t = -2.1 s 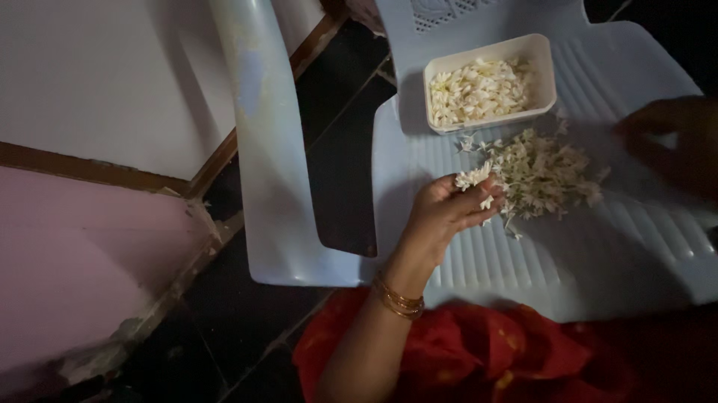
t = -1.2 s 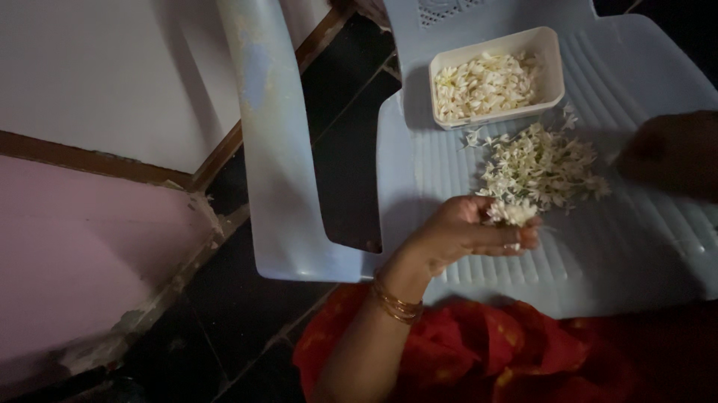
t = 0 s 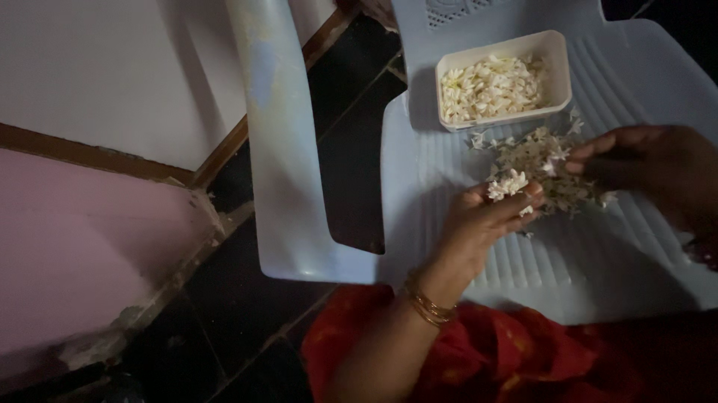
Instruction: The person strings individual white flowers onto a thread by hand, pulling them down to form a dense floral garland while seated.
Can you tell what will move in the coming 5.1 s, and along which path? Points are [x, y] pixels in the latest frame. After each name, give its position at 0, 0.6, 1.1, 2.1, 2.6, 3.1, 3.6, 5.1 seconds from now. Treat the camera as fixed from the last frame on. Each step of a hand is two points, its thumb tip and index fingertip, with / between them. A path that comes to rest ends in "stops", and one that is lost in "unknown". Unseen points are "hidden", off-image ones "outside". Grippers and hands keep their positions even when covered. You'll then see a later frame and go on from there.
white flower garland on thread: [507, 185] [499, 177] [484, 168] [504, 244] [499, 207] [488, 202] [504, 192] [492, 167]
small white flower: [553, 165] [525, 162] hidden hidden hidden hidden hidden hidden
left hand: [528, 195]/[529, 188] [520, 180]/[523, 177] [503, 171]/[504, 169] [504, 267]/[526, 249] [505, 231]/[514, 221] [494, 227]/[504, 225] [514, 204]/[514, 193] [511, 168]/[512, 169]
right hand: [586, 164]/[580, 161] [548, 175]/[538, 176] [583, 165]/[583, 154] [615, 180]/[602, 173] [645, 188]/[638, 164] [615, 166]/[613, 171] [600, 191]/[593, 186] [538, 166]/[526, 164]

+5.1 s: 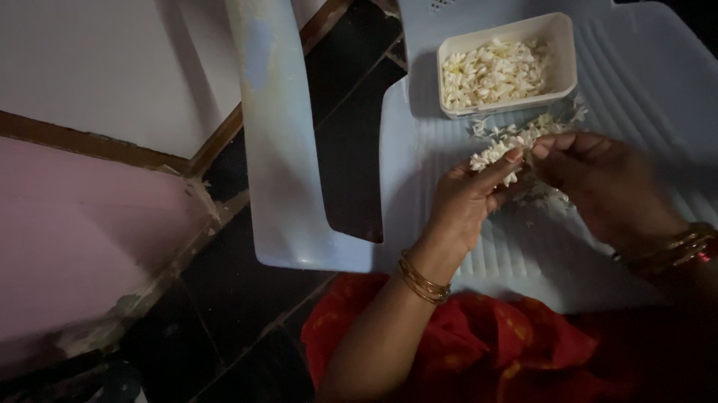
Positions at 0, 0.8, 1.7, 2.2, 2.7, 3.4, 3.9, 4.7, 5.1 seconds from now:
small white flower: hidden hidden hidden hidden hidden hidden [606, 112] [580, 137] [566, 150]
left hand: [514, 158]/[515, 159] [516, 163]/[515, 168] [501, 164]/[500, 161] [506, 162]/[504, 162] [508, 163]/[499, 166] [509, 165]/[508, 164] [513, 165]/[510, 165] [512, 163]/[509, 163] [516, 166]/[515, 165]
right hand: [541, 156]/[529, 154] [532, 169]/[524, 155] [585, 101]/[589, 106] [591, 109]/[598, 118] [574, 124]/[587, 123] [600, 121]/[617, 115] [616, 110]/[609, 105] [603, 125]/[618, 121] [599, 150]/[600, 145]

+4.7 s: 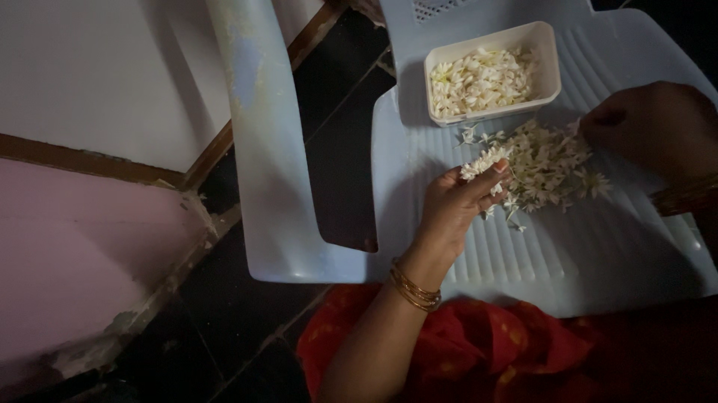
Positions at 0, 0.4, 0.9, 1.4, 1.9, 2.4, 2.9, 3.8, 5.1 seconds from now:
white flower garland on thread: [484, 163] [489, 164] [508, 178] [507, 177] [507, 175] [502, 170] stops
small white flower: [566, 140] [553, 153] [532, 184] hidden hidden hidden hidden hidden hidden
small white flower: hidden hidden hidden hidden hidden hidden hidden [555, 168] [523, 164]
left hand: [499, 169]/[497, 168] [503, 171]/[503, 170] [513, 194]/[521, 188] [524, 194]/[519, 186] [521, 187]/[520, 188] [514, 180]/[519, 181] [517, 182]/[517, 185] [516, 179]/[513, 185] [517, 182]/[512, 174]
right hand: [588, 128]/[602, 124] [585, 153]/[585, 147] [543, 194]/[541, 167] [551, 191]/[550, 166] [598, 194]/[626, 187] [606, 155]/[618, 148] [598, 164]/[611, 157] [581, 169]/[573, 165] [546, 181]/[550, 161]

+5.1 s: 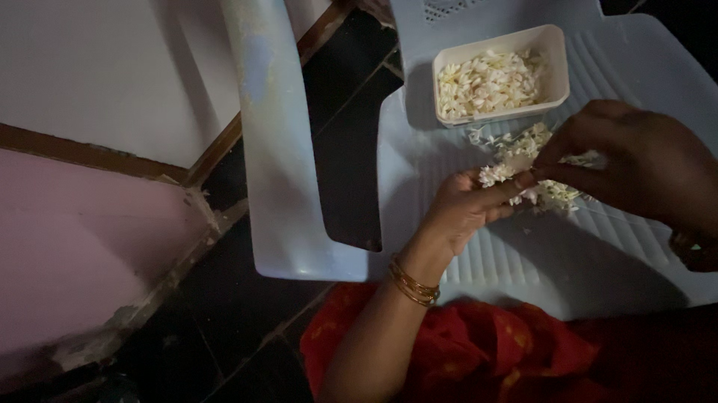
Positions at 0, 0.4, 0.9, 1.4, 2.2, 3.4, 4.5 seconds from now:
white flower garland on thread: [504, 171] [495, 165] [490, 158] [478, 153] [507, 166] [496, 155] [486, 152]
left hand: [520, 181]/[515, 174] [517, 174]/[511, 181] [511, 167]/[506, 177] [495, 159]/[496, 155] [519, 179]/[521, 181] [504, 169]/[504, 165] [501, 159]/[492, 160]
right hand: [549, 181]/[553, 161] [539, 171]/[533, 139] [557, 145]/[564, 173] [529, 170]/[515, 192] [545, 165]/[549, 153] [584, 111]/[568, 139] [586, 108]/[536, 138]

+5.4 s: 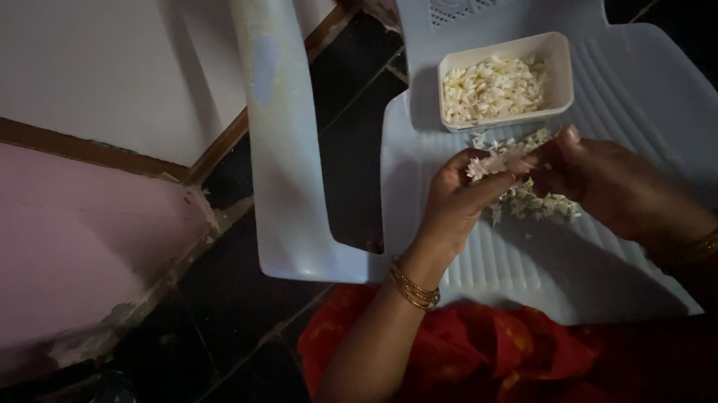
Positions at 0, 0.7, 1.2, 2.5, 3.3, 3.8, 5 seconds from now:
white flower garland on thread: [491, 166] [496, 161] [473, 154] [533, 220] [506, 172] [506, 171] [490, 167]
small white flower: hidden hidden hidden hidden [559, 171] [550, 169] [541, 151]
left hand: [510, 176]/[509, 157] [512, 179]/[519, 166] [486, 163]/[485, 156] [545, 242]/[541, 227] [528, 181]/[532, 177] [530, 179]/[535, 174] [511, 173]/[515, 163]
right hand: [572, 127]/[523, 163] [552, 157]/[555, 171] [584, 160]/[599, 154] [599, 167]/[600, 160] [591, 162]/[582, 160] [577, 167]/[569, 164] [563, 154]/[564, 154]

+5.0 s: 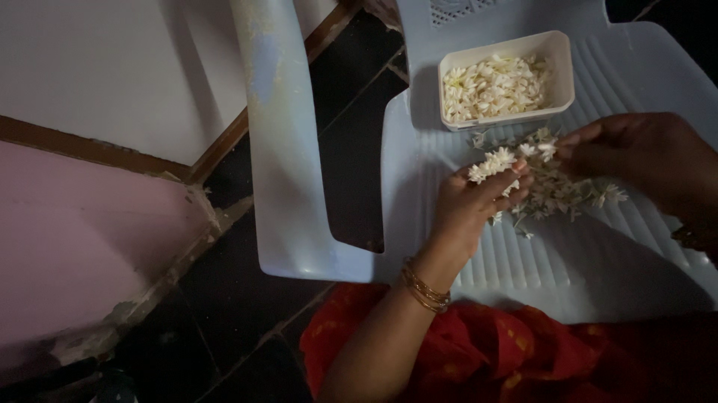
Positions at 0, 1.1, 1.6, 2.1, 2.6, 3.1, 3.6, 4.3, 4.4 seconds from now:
white flower garland on thread: [491, 166] [496, 165] [492, 164] [495, 164] [502, 166] [535, 201] [521, 187] stops
small white flower: [543, 150] [520, 155] hidden hidden hidden hidden hidden hidden hidden
left hand: [513, 172]/[517, 162] [514, 174]/[516, 167] [512, 169]/[521, 171] [513, 172]/[519, 162] [516, 174]/[522, 165] [542, 219]/[547, 210] [535, 201]/[538, 196] [537, 201]/[527, 191] [536, 202]/[526, 191]
right hand: [566, 153]/[566, 153] [546, 170]/[536, 159] [536, 176]/[532, 158] [535, 172]/[529, 157] [566, 159]/[565, 156] [614, 199]/[606, 190] [614, 177]/[618, 172] [609, 168]/[609, 164] [611, 165]/[611, 162]

